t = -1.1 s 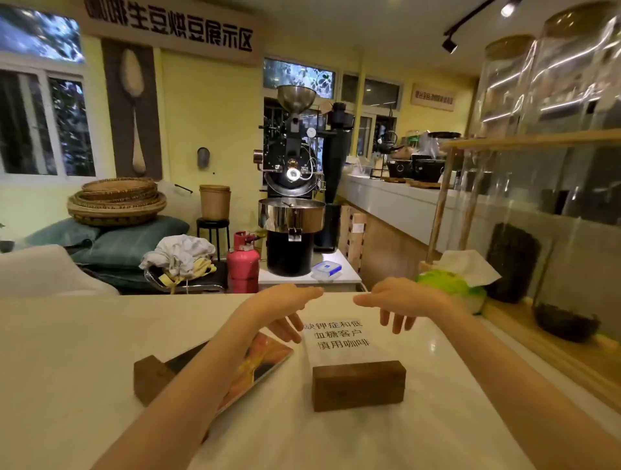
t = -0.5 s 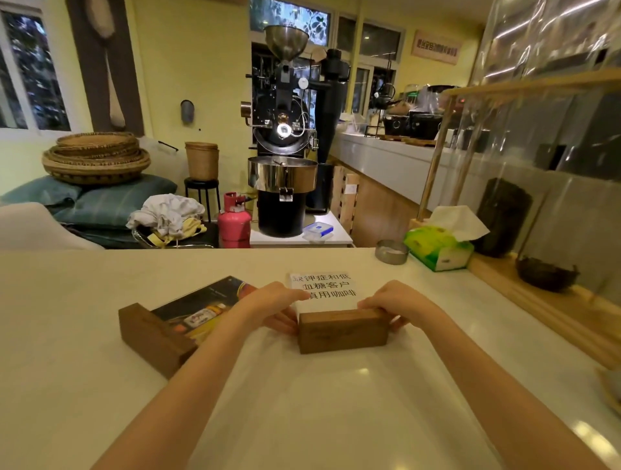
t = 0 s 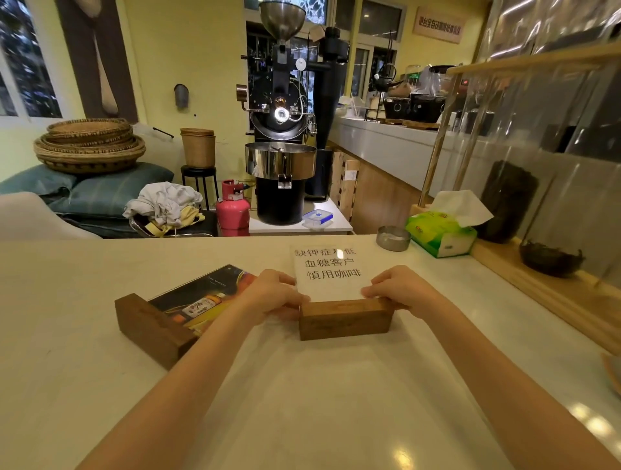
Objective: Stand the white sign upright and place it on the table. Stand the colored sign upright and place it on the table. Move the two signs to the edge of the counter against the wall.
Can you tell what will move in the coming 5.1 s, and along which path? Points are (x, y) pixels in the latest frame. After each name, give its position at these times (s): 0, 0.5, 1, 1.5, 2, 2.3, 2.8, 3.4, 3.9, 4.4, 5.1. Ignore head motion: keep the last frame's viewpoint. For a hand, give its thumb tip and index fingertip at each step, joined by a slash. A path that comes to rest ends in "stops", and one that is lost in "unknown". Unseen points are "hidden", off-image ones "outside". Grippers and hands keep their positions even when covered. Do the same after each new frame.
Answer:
white text sign with wooden base: (339, 289) (338, 260) (348, 271) stops
colored drink ad sign with wooden base: (186, 312) (186, 312) (186, 312) (186, 312) (186, 312) (179, 311) (183, 304) (195, 267) (200, 275) (212, 278) (223, 281)
left hand: (310, 303)/(305, 289) (308, 288)/(301, 260) (311, 306)/(320, 271) (303, 286)/(308, 272) (208, 261)/(214, 256) (185, 277)/(183, 274) (179, 282)/(178, 274) (195, 267)/(202, 250) (207, 280)/(210, 259) (210, 274)/(207, 264) (225, 308)/(199, 255)
right hand: (359, 290)/(368, 287) (362, 277)/(371, 267) (372, 300)/(369, 275) (370, 300)/(386, 298) (234, 305)/(232, 310) (228, 309)/(230, 315) (213, 318)/(238, 302) (242, 290)/(264, 241) (254, 305)/(261, 268) (285, 308)/(289, 286) (362, 300)/(368, 267)

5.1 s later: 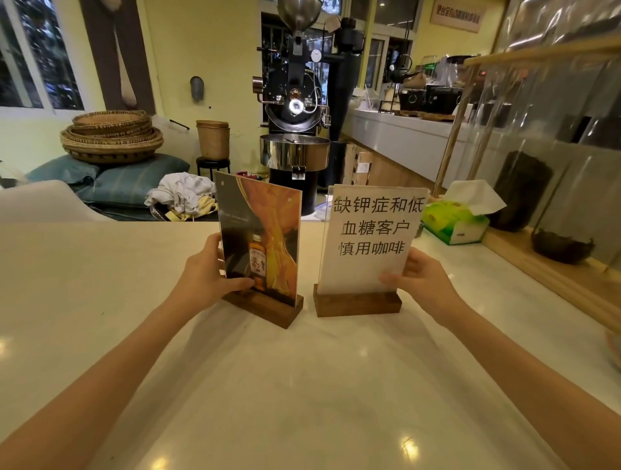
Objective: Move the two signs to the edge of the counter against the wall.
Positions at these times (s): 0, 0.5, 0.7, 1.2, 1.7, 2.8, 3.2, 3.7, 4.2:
white text sign with wooden base: (369, 251) (384, 253) (415, 255) (504, 262) (561, 267) (598, 272) (605, 265) (601, 269) (601, 269)
colored drink ad sign with wooden base: (260, 250) (284, 245) (317, 238) (406, 229) (463, 225) (523, 224) (524, 224) (532, 217) (531, 217)
left hand: (254, 281)/(230, 234) (279, 270)/(255, 233) (311, 263)/(291, 225) (396, 254)/(378, 220) (447, 251)/(434, 214) (504, 250)/(498, 210) (519, 252)/(499, 213) (505, 264)/(496, 258) (506, 267)/(503, 263)
right hand: (379, 277)/(384, 248) (397, 279)/(395, 251) (429, 279)/(426, 253) (512, 288)/(521, 260) (571, 292)/(579, 268) (610, 294)/outside outside (559, 181)/(566, 186) (561, 183)/(563, 195)

